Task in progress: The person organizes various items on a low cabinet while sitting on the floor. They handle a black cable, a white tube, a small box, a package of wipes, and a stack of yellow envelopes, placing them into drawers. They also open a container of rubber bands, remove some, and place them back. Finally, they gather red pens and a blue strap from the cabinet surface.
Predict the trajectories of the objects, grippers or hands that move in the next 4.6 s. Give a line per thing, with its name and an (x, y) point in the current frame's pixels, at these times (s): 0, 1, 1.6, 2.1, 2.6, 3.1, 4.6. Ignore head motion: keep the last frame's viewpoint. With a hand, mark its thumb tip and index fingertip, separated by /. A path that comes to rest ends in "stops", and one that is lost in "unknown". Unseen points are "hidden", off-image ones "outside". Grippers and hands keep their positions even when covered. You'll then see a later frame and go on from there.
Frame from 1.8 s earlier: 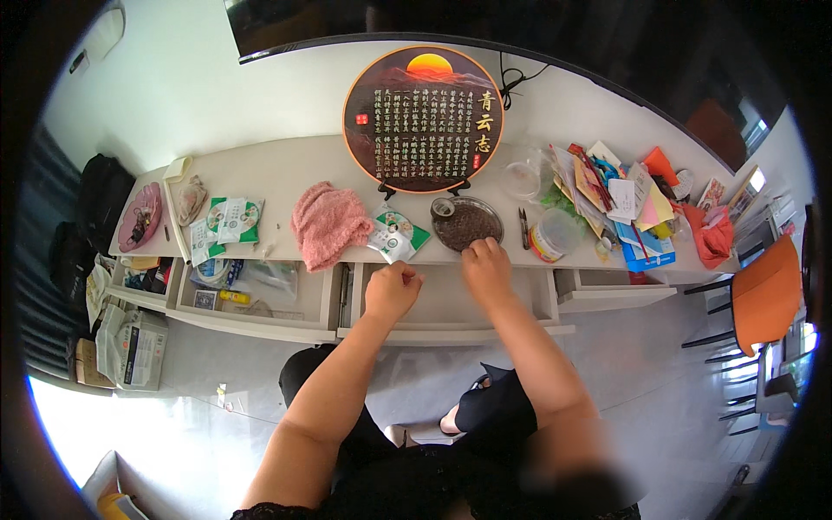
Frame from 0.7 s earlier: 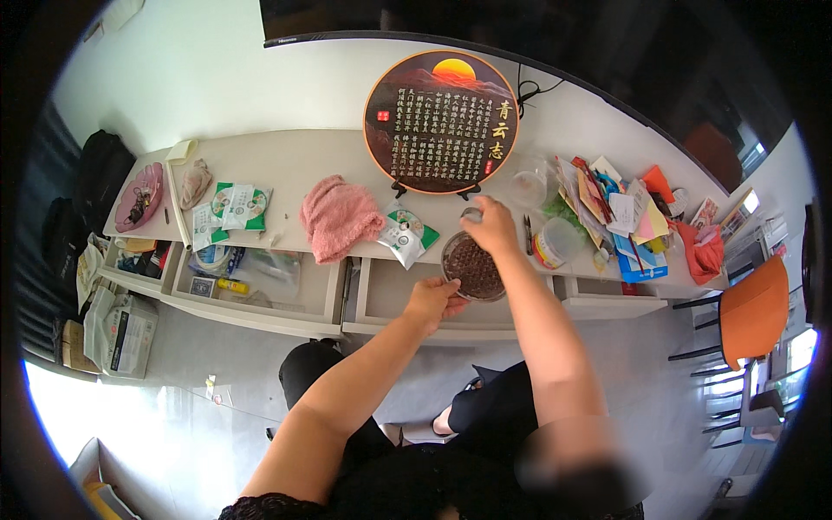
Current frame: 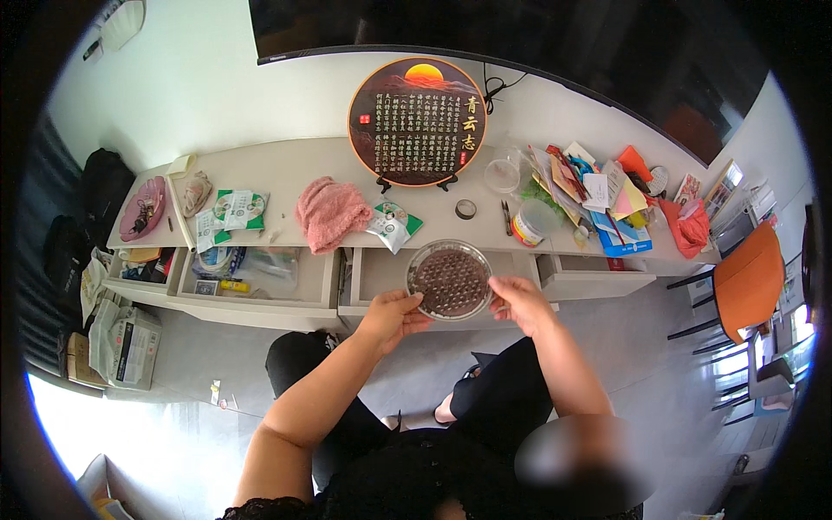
round perforated metal plate: (450, 279) (322, 164) (326, 157) stops
clear plastic tub of binder clips: (532, 224) (532, 224) (532, 224) (532, 224) (534, 219) (435, 251) (423, 297)
clear round plastic lid: (537, 218) (537, 218) (537, 218) (537, 218) (538, 214) (448, 243) (433, 294)
left hand: (420, 294)/(422, 300) (311, 168)/(314, 172) (316, 163)/(313, 162) (395, 261)/(390, 255) (443, 310)/(436, 294) (400, 231)/(443, 229) (406, 265)/(442, 271)
right hand: (493, 281)/(488, 289) (447, 315)/(439, 317) (445, 276)/(444, 274) (463, 218)/(476, 191) (521, 224)/(560, 209) (439, 278)/(468, 219) (424, 327)/(427, 258)

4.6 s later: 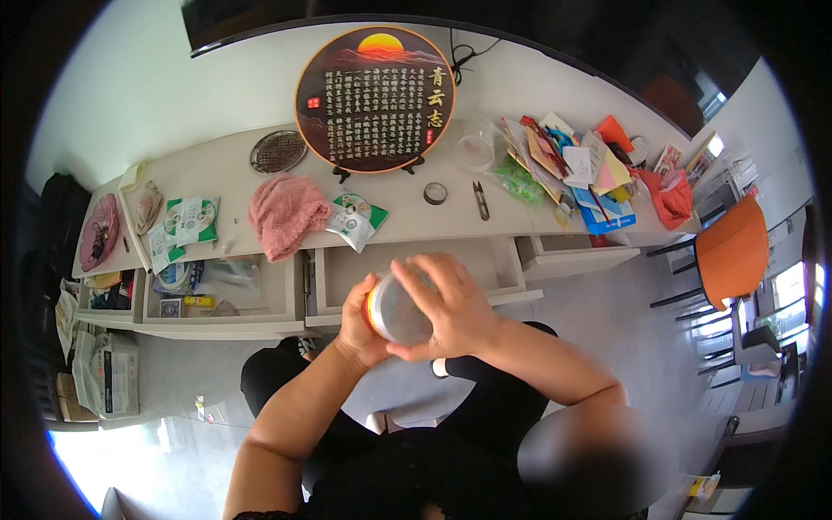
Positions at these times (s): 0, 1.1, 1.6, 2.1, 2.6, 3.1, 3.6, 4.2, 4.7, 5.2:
clear plastic tub of binder clips: (394, 309) (453, 256) (438, 249) (442, 244) (498, 248) (489, 254) (491, 259) (482, 240) (442, 220) (430, 215)
clear round plastic lid: (406, 308) (458, 258) (481, 218) (462, 214) stops
small clear tape roll: (563, 216) (563, 216) (563, 216) (563, 216) (556, 215) (544, 209) stops
left hand: (371, 274)/(414, 275) (414, 243)/(445, 243) (396, 234)/(447, 237) (395, 234)/(444, 235) (459, 232)/(494, 240) (446, 236)/(481, 245) (446, 241)/(483, 252) (432, 227)/(471, 233) (398, 220)/(421, 218) (383, 225)/(418, 242)
right hand: (399, 345)/(394, 270) (448, 288)/(468, 227) (464, 238)/(488, 200) (463, 231)/(483, 206) (558, 220)/(562, 212) (543, 216)/(543, 209) (568, 233)/(578, 235) (560, 217)/(562, 213) (531, 219)/(531, 213) (569, 221)/(575, 217)

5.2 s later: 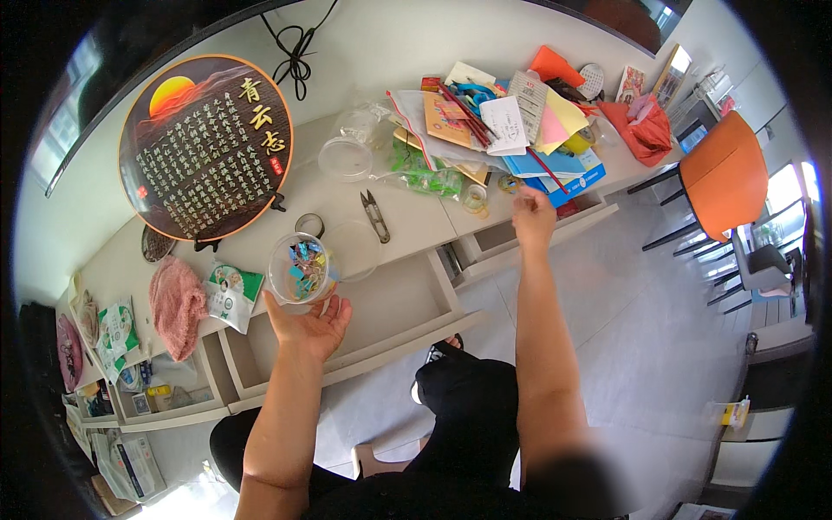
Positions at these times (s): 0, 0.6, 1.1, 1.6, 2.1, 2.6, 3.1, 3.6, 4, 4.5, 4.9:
bunch of yellow rubber bands: (510, 183) (511, 186) (495, 201) (479, 192) (290, 336) (294, 360) (293, 342) (268, 344) (262, 353) (276, 336) (281, 354)
teal binder clip: hidden hidden hidden hidden (314, 324) (315, 343) (304, 339) (293, 334) (288, 335) (281, 336) (289, 344)
blue binder clip: hidden hidden hidden hidden hidden (327, 338) (320, 339) (305, 327) (298, 330) (306, 315) (313, 339)
left hand: (264, 289)/(318, 287) (314, 309)/(354, 326) (355, 311)/(370, 322) (380, 263)/(411, 264) (289, 307)/(316, 287) (294, 322)/(322, 305) (295, 319)/(318, 300) (277, 329)/(296, 306) (271, 331)/(284, 309) (285, 339)/(280, 315) (299, 350)/(297, 313)
right hand: (514, 199)/(522, 191) (512, 185)/(516, 187) (501, 198)/(503, 201) (495, 184)/(496, 186) (341, 319)/(335, 289) (331, 316)/(328, 297) (328, 335)/(325, 313) (310, 321)/(309, 314) (306, 320)/(303, 312) (328, 292)/(317, 289) (323, 310)/(316, 308)

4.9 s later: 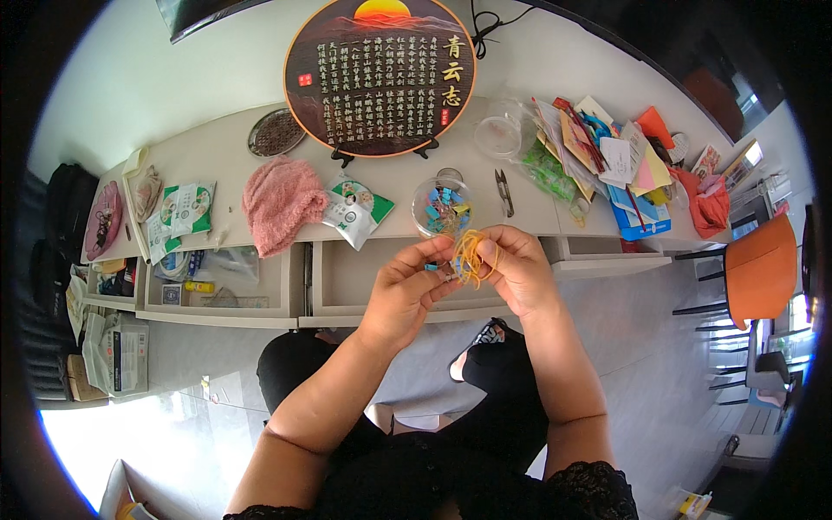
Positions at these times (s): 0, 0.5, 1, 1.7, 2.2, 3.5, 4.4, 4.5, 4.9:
bunch of yellow rubber bands: (473, 257) (457, 264) (472, 253) (469, 264) (481, 267) (496, 272) (495, 273) (494, 275) (473, 277)
teal binder clip: (430, 265) (434, 279) (425, 281) (435, 293) hidden (415, 291) (417, 283) (417, 283) (421, 289)
blue binder clip: (462, 265) (450, 271) (465, 260) (452, 279) (456, 269) hidden (454, 274) (454, 274) (435, 266)
left hand: (439, 273)/(448, 241) (447, 288)/(460, 251) (433, 258)/(449, 260) (442, 258)/(455, 272) (440, 260)/(455, 260) (463, 300)/(459, 288) (448, 279)/(457, 257) (448, 279)/(458, 257) (412, 249)/(447, 258)
right hand: (486, 242)/(473, 240) (469, 249)/(463, 248) (478, 237)/(466, 235) (476, 253)/(469, 241) (495, 254)/(485, 242) unknown

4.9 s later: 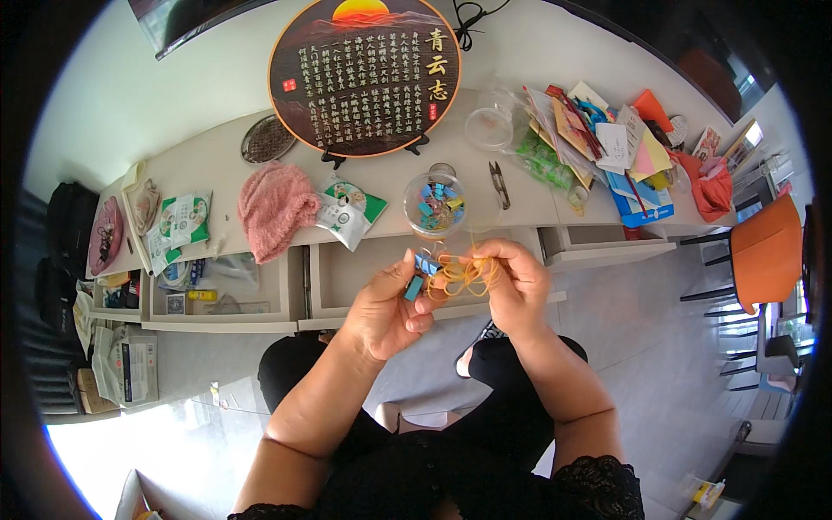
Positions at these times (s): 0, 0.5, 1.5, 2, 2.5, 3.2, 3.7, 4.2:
bunch of yellow rubber bands: (465, 273) (469, 273) (465, 287) (447, 269) (436, 254) (451, 249) (440, 262) (445, 253)
blue binder clip: (426, 264) (440, 261) (424, 249) (423, 244) (417, 224) (425, 238) (420, 235) (414, 237)
left hand: (402, 247)/(439, 255) (434, 270)/(445, 258) (415, 258)/(412, 243) (408, 247)/(411, 250) (409, 232)/(405, 229) (416, 240)/(414, 241) (401, 236)/(410, 241) (393, 236)/(405, 240)
right hand: (483, 261)/(476, 249) (473, 263)/(468, 251) (476, 279)/(469, 266) (452, 262)/(446, 252) (445, 234)/(431, 229) (448, 229)/(446, 230) (448, 238)/(441, 239) (459, 226)/(448, 233)

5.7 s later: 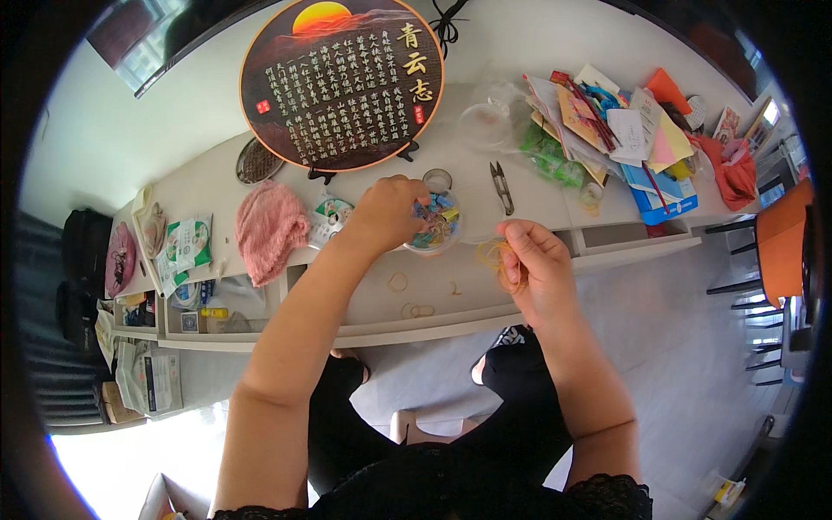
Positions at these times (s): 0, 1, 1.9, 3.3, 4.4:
bunch of yellow rubber bands: (501, 260) (447, 295) (414, 286) (394, 299) (349, 290)
left hand: (421, 226)/(421, 203) (429, 282)/(443, 276) (412, 283)/(410, 264) (390, 291)/(386, 273) (344, 288)/(337, 271)
right hand: (515, 227)/(498, 231) (472, 241)/(428, 274) (458, 254)/(442, 256) (459, 291)/(467, 280) (421, 307)/(424, 303)

